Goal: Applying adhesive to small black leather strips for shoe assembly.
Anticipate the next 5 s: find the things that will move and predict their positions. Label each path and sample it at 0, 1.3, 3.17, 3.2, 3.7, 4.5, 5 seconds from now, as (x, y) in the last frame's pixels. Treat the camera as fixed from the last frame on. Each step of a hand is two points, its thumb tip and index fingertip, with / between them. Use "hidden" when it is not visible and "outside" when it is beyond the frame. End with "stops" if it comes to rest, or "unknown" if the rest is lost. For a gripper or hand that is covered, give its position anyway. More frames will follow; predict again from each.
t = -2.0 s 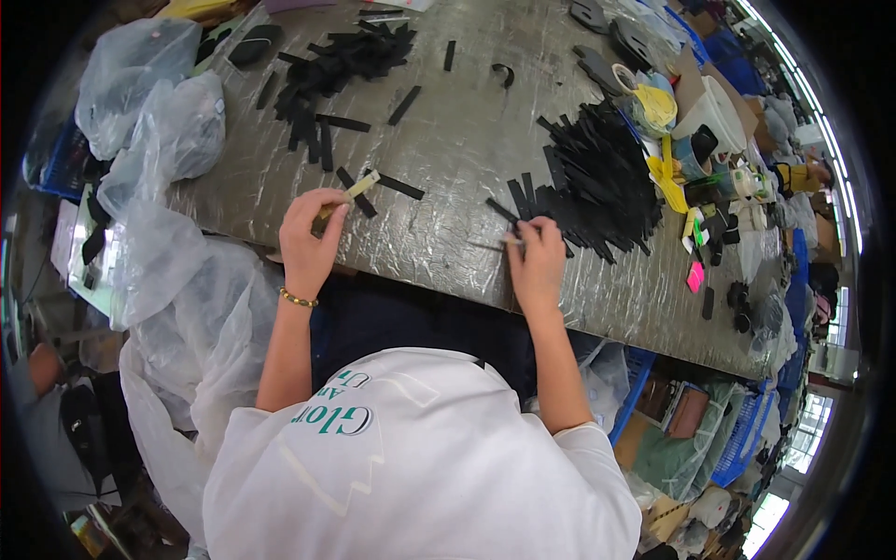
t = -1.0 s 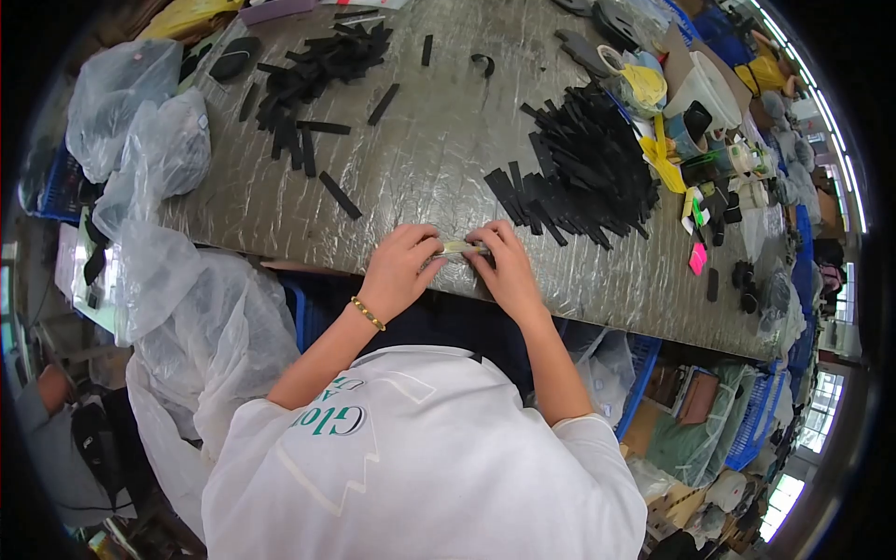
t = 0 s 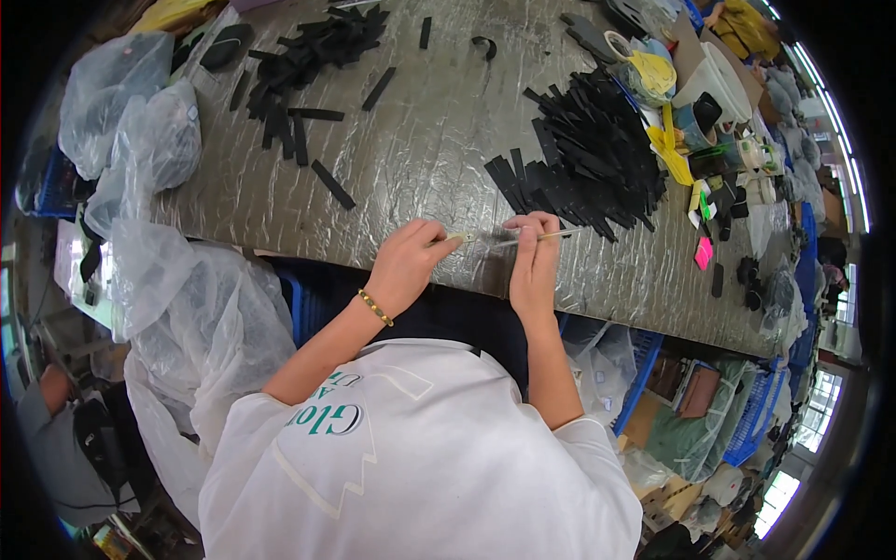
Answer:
thin silver pen: (533, 238) (486, 240) (501, 242) (498, 244) (488, 253) (552, 235) (518, 243)
black leather strip: (332, 183) (332, 183) (451, 242) (451, 242) (472, 240) (467, 244) (467, 245)
left hand: (435, 256)/(457, 242) (441, 247)/(457, 212) (425, 245)/(427, 234) (428, 249)/(430, 238) (441, 258)/(451, 248) (443, 260)/(467, 246) (449, 262)/(470, 248)
right hand: (515, 230)/(511, 227) (457, 240)/(458, 238) (489, 250)/(493, 221) (486, 251)/(489, 222) (477, 253)/(487, 241) (536, 225)/(526, 226) (501, 237)/(498, 241)

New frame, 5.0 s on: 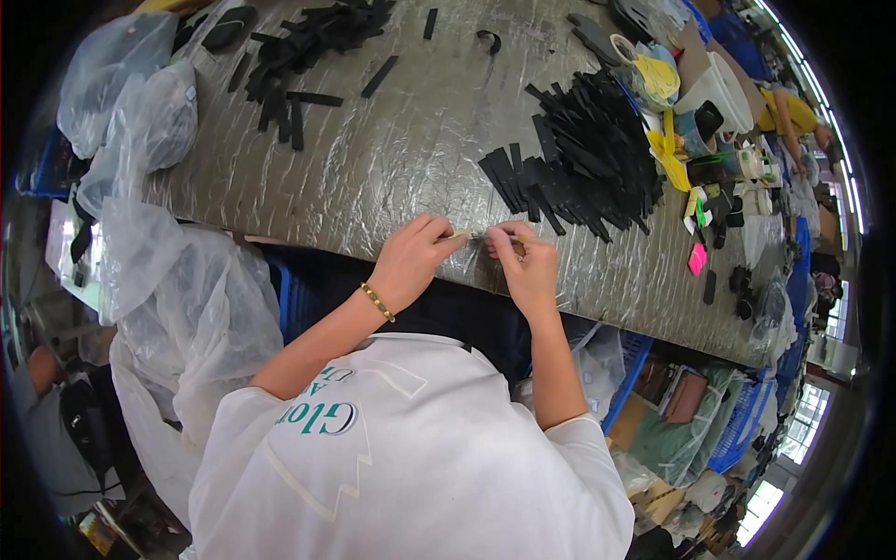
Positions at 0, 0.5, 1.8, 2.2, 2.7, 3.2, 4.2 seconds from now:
pale yellow template strip: (454, 235) (456, 234) (456, 230) (443, 212) (402, 196) (396, 179) (412, 195)
thin silver pen: (512, 238) (512, 236) (463, 243) (452, 228) (439, 210) (467, 184) (554, 176)
black leather strip: (461, 238) (463, 236) hidden (440, 215) (422, 210) (464, 164) hidden
left hand: (442, 255)/(464, 241) (443, 254)/(463, 242) (431, 239)/(452, 220) (420, 226)/(423, 210) (378, 210)/(380, 202) (372, 189)/(373, 178) unknown
right hand: (496, 231)/(492, 236) (488, 233)/(490, 232) (471, 243)/(473, 227) (458, 218)/(465, 208) (441, 218)/(451, 204) (483, 181)/(490, 177) (558, 176)/(565, 172)

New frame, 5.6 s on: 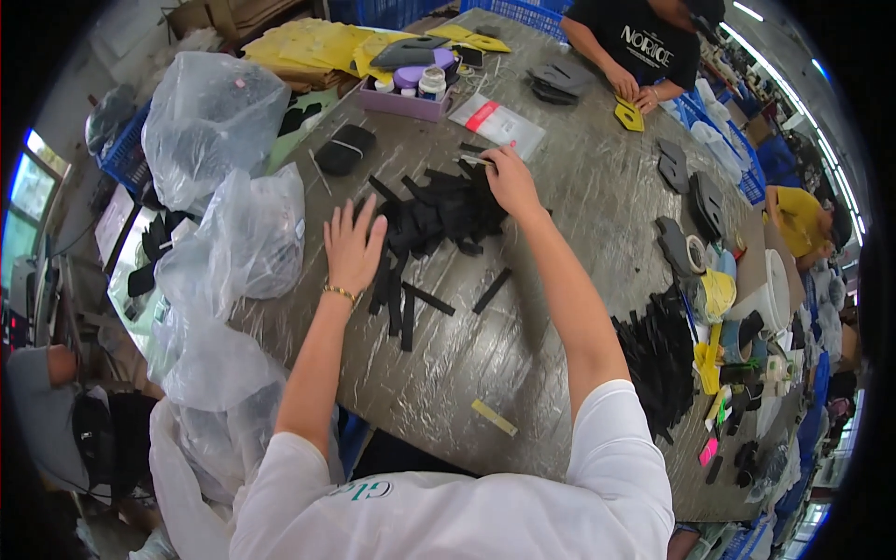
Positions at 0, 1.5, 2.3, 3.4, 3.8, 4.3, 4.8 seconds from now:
pale yellow template strip: (493, 417) (493, 417) (493, 417) (497, 418) (498, 419) (504, 407) (533, 445)
thin silver pen: (480, 160) hidden (509, 258) (514, 424) (541, 457) (524, 387) (547, 450)
loose pile of black leather strips: (437, 217) (432, 232) (494, 316) (496, 344) stops
black leather strip: hidden hidden hidden (498, 398) (526, 432) (523, 426) (541, 437)
left hand: (378, 227)/(368, 201) (383, 215)/(370, 189) (488, 282)/(490, 259) (475, 404)/(482, 396) (469, 408)/(493, 404) (464, 394)/(478, 376) (517, 443)/(527, 433)
right hand: (483, 171)/(480, 162) (457, 150)/(466, 148) (519, 261)/(521, 246) (512, 420)/(517, 411) (540, 445)/(547, 437) (525, 406)/(532, 398) (544, 450)/(556, 436)

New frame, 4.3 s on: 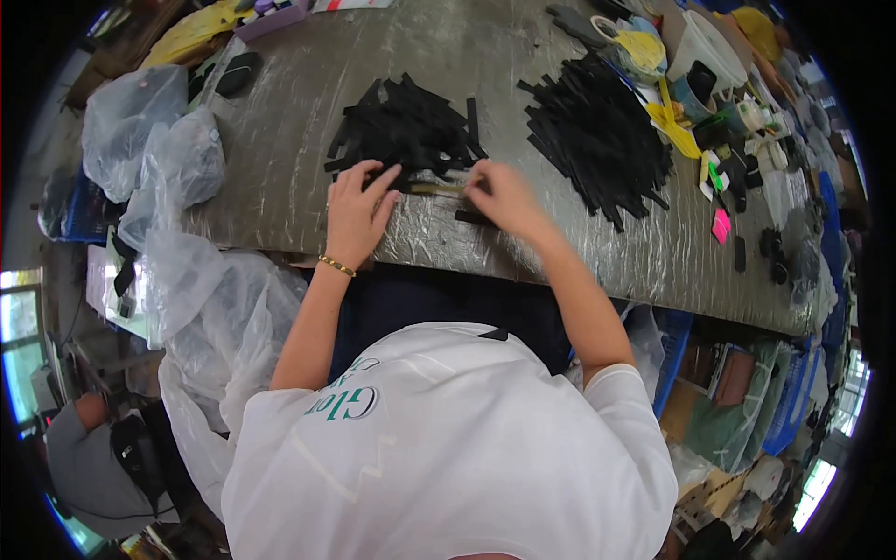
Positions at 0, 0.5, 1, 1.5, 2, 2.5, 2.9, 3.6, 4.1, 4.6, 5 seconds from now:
pale yellow template strip: (434, 189) (491, 227) (490, 237) (492, 235) (494, 235) (493, 235) (497, 235) (496, 230) (485, 224) (466, 223) (477, 233)
thin silver pen: (461, 176) (518, 237) (520, 255) (521, 256) (580, 230) (546, 236) (546, 240) (525, 231) (515, 230) (531, 244) (473, 201)
black leather strip: (480, 220) (506, 226) (499, 233) (500, 236) (498, 238) (498, 238) (501, 239) (498, 236) (482, 234) (511, 216) hidden
left hand: (396, 200)/(401, 175) (478, 237)/(483, 221) (471, 256)/(488, 242) (476, 255)/(494, 240) (477, 252)/(501, 241) (478, 252)/(504, 239) (480, 252)/(503, 237) (482, 243)/(501, 215) (468, 237)/(473, 226) (458, 243)/(455, 225) (461, 243)/(457, 232)
right hand: (471, 196)/(476, 187) (513, 237)/(520, 217) (511, 248)/(522, 240) (515, 245)/(522, 241) (568, 217)/(553, 225) (523, 233)/(523, 234) (524, 237)/(524, 238) (518, 237)/(515, 223) (513, 235)/(512, 214) (536, 235)/(534, 214) (480, 193)/(480, 170)

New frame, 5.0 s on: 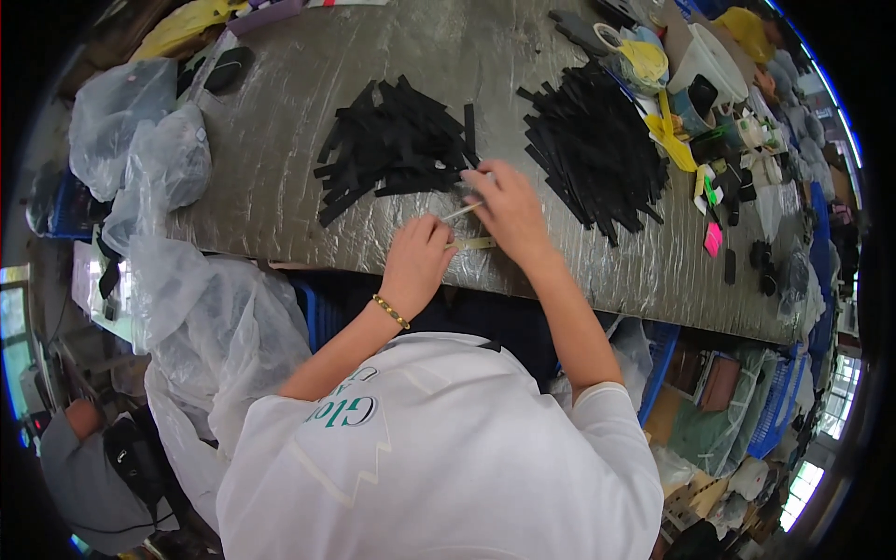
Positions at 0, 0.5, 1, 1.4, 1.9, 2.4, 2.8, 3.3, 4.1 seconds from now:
pale yellow template strip: (469, 244) (429, 221) (522, 230) (488, 235) (485, 239) (530, 273) (495, 253) (498, 253) (502, 254)
thin silver pen: (465, 210) (516, 245) (505, 270) (501, 289) (499, 281) (504, 281) (508, 281) (519, 268) (583, 255)
black leather strip: (469, 162) (502, 219) (515, 242) (492, 248) (490, 256) (497, 257) (503, 258) stops
left hand: (452, 252)/(447, 241) (414, 234)/(415, 218) (508, 228)/(514, 222) (476, 235)/(481, 230) (476, 253)/(480, 242) (518, 268)/(514, 264) (483, 254)/(481, 247) (480, 268)/(493, 257) (484, 269)/(508, 257)
right hand: (473, 201)/(473, 179) (520, 237)/(520, 220) (516, 256)/(517, 239) (517, 274)/(512, 255) (508, 270)/(511, 255) (512, 281)/(511, 263) (511, 272)/(514, 254) (515, 265)/(525, 257) (565, 247)/(558, 246)

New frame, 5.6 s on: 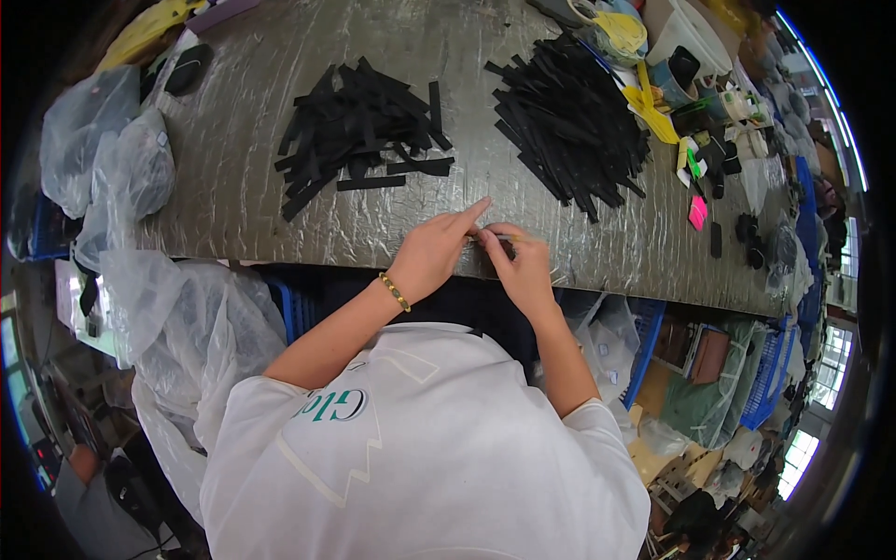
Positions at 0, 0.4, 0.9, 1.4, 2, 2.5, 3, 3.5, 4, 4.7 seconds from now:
pale yellow template strip: (469, 234) (476, 228) (461, 212) (391, 176) (453, 227) (458, 231) (462, 231) (464, 229) (465, 229) (457, 228)
thin silver pen: (507, 238) (497, 233) (496, 230) (458, 185) (470, 277) (488, 247) (492, 245) (523, 233) (518, 233) (488, 233)
black leather strip: (420, 165) (420, 165) (420, 165) (431, 168) (457, 234) (473, 229) (473, 233) (471, 231) (472, 231) (459, 232)
left hand: (462, 243)/(486, 200) (463, 240)/(485, 206) (443, 227)/(445, 215) (379, 196)/(377, 186) (436, 236)/(439, 227) (438, 248)/(452, 237) (446, 248)/(466, 235) (450, 249)/(472, 234) (452, 249)/(472, 234) (454, 237)/(467, 207)
right hand: (485, 236)/(482, 235) (507, 242)/(503, 223) (495, 233)/(496, 211) (461, 187)/(458, 165) (480, 256)/(474, 239) (480, 241)/(491, 231) (487, 240)/(492, 232) (500, 227)/(495, 230) (496, 228)/(494, 230) (478, 231)/(473, 226)

